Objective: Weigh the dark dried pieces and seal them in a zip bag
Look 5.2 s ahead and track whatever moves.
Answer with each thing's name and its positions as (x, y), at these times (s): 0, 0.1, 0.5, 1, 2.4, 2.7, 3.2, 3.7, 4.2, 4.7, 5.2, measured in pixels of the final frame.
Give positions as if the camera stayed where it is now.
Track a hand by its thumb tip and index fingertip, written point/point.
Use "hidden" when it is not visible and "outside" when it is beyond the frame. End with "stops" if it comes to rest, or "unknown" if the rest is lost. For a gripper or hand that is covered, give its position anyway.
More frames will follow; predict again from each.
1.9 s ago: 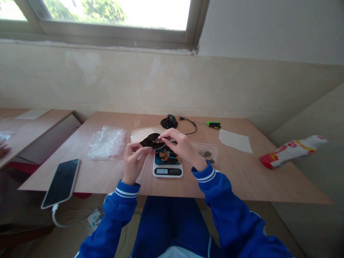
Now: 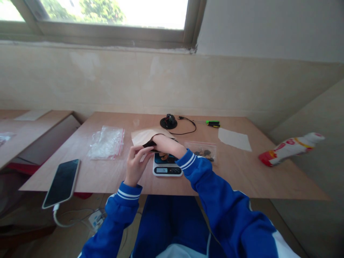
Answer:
brown paper pouch with red label: (146, 139) (146, 139) (145, 139) (144, 138) (139, 123) stops
clear zip bag with red seal: hidden hidden hidden hidden hidden hidden (110, 140) (100, 141) (173, 157) (159, 155) (156, 158)
left hand: (151, 154)/(152, 148) (151, 153)/(149, 146) (151, 153)/(146, 148) (149, 149)/(144, 147) (118, 126)/(116, 117) (115, 142)/(111, 135) (120, 149)/(117, 149) (101, 160)/(109, 152) (161, 169)/(164, 165) (173, 170)/(173, 169) (170, 170)/(171, 175)

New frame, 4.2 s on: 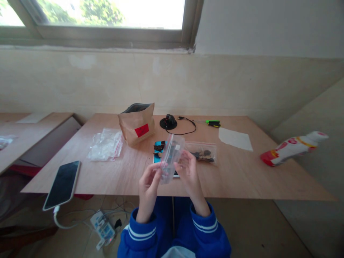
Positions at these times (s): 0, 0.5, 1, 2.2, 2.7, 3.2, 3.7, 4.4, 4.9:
clear zip bag with red seal: (172, 158) (158, 157) (154, 159) (136, 159) (139, 160) (146, 156) (153, 156) (157, 156) (154, 146)
bunch of dark dried pieces: (160, 150) (160, 150) (160, 150) (164, 151) (165, 153) (167, 150) (166, 132) (163, 148) (165, 147)
left hand: (160, 170)/(163, 166) (171, 172)/(172, 170) (168, 171)/(170, 177) (131, 162)/(133, 169) (134, 162)/(137, 170) (143, 157)/(144, 165) (149, 149)/(150, 158) (151, 146)/(154, 141) (163, 152)/(165, 144)
right hand: (175, 163)/(183, 152) (176, 170)/(167, 162) (166, 176)/(160, 165) (160, 164)/(158, 145) (162, 159)/(161, 150) (163, 152)/(163, 147) (169, 126)/(164, 130) (157, 141)/(160, 149) (159, 137)/(160, 144)

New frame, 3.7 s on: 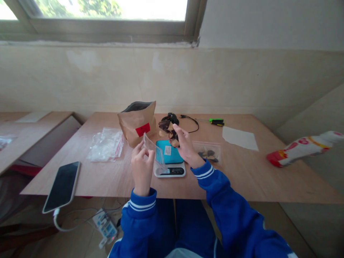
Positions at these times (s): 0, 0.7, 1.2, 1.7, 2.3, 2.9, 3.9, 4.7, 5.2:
clear zip bag with red seal: (155, 157) (159, 157) (156, 147) (160, 149) (158, 156) (169, 162) (178, 168) (178, 174) (179, 176)
bunch of dark dried pieces: (169, 132) (166, 149) (168, 148) (164, 153) (159, 160) (169, 167) (183, 174) (182, 178) (184, 180)
left hand: (151, 150)/(152, 159) (153, 147)/(156, 141) (165, 153)/(167, 145) (163, 149)/(165, 142) (146, 150)/(145, 140) (156, 158)/(155, 145) (157, 162)/(157, 156) (155, 164)/(156, 166) (156, 163)/(157, 164)
right hand: (172, 126)/(167, 129) (159, 142)/(162, 150) (161, 137)/(162, 145) (160, 130)/(157, 144) (187, 161)/(183, 157) (182, 152)/(178, 138) (196, 170)/(196, 170) (196, 162)/(192, 164) (201, 161)/(196, 162)

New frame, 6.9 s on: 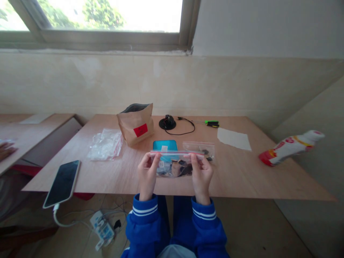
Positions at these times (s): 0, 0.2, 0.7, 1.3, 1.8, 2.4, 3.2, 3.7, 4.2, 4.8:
clear zip bag with red seal: (174, 165) (174, 165) (173, 169) (172, 166) (173, 169) (173, 172) (172, 175) (172, 174) stops
bunch of dark dried pieces: (178, 169) (177, 169) (175, 172) (173, 169) (173, 172) (173, 176) (173, 180) (173, 179) (172, 176) (173, 176)
left hand: (159, 154)/(160, 158) (158, 154)/(159, 157) (165, 161)/(164, 160) (162, 157)/(162, 158) (169, 162)/(169, 162) (171, 163)/(170, 165) (169, 162)/(171, 167) (167, 163)/(168, 165) (156, 160)/(159, 162) (155, 160)/(159, 164)
right hand: (192, 155)/(187, 157) (189, 157)/(186, 158) (185, 159)/(182, 158) (183, 158)/(183, 157) (179, 162)/(178, 166) (175, 163)/(174, 165) (176, 162)/(176, 169) (178, 164)/(178, 168) (182, 161)/(184, 161) (183, 160)/(181, 160)

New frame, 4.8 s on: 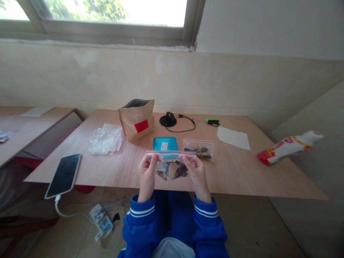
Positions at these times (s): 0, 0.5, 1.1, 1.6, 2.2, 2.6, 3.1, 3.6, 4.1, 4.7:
clear zip bag with red seal: (171, 166) (171, 167) (169, 169) (169, 171) (170, 173) (170, 174) (171, 172) (171, 171) (169, 172) (194, 145)
bunch of dark dried pieces: (173, 171) (173, 171) (170, 174) (171, 174) (172, 177) (171, 177) (171, 177) (175, 175) (172, 176) (196, 148)
left hand: (155, 155)/(159, 159) (156, 154)/(159, 161) (162, 160)/(161, 159) (162, 160)/(162, 161) (165, 161)/(165, 163) (169, 164)/(169, 164) (170, 163)/(170, 163) (154, 157)/(161, 163) (146, 154)/(157, 164) (139, 150)/(149, 152)
right hand: (182, 156)/(181, 156) (183, 156)/(181, 158) (178, 159)/(176, 159) (178, 160)/(176, 164) (176, 162)/(175, 165) (174, 163)/(174, 165) (174, 162)/(174, 164) (182, 158)/(176, 162) (191, 156)/(171, 163) (206, 140)/(202, 141)

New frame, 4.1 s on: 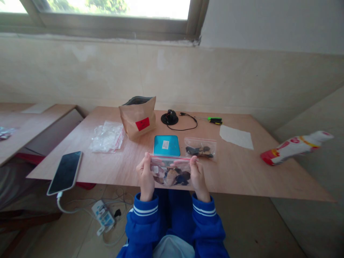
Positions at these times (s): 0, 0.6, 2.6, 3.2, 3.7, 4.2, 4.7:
brown paper pouch with red label: (139, 118) (139, 118) (136, 131) (139, 131) (136, 130) (145, 126) (144, 126)
clear zip bag with red seal: (171, 172) (199, 146) hidden hidden (197, 141) stops
bunch of dark dried pieces: (174, 176) (199, 148) hidden hidden (199, 143) stops
bunch of dark dried pieces: hidden hidden hidden (148, 132) (158, 137) (170, 143) (167, 138)
left hand: (147, 153)/(159, 163) (140, 148)/(150, 151) (150, 140)/(140, 131) (152, 140)/(141, 132) (150, 140)/(137, 132) (150, 135)/(143, 129) (146, 134)/(143, 129)
right hand: (193, 155)/(173, 162) (208, 139)/(204, 140) unknown

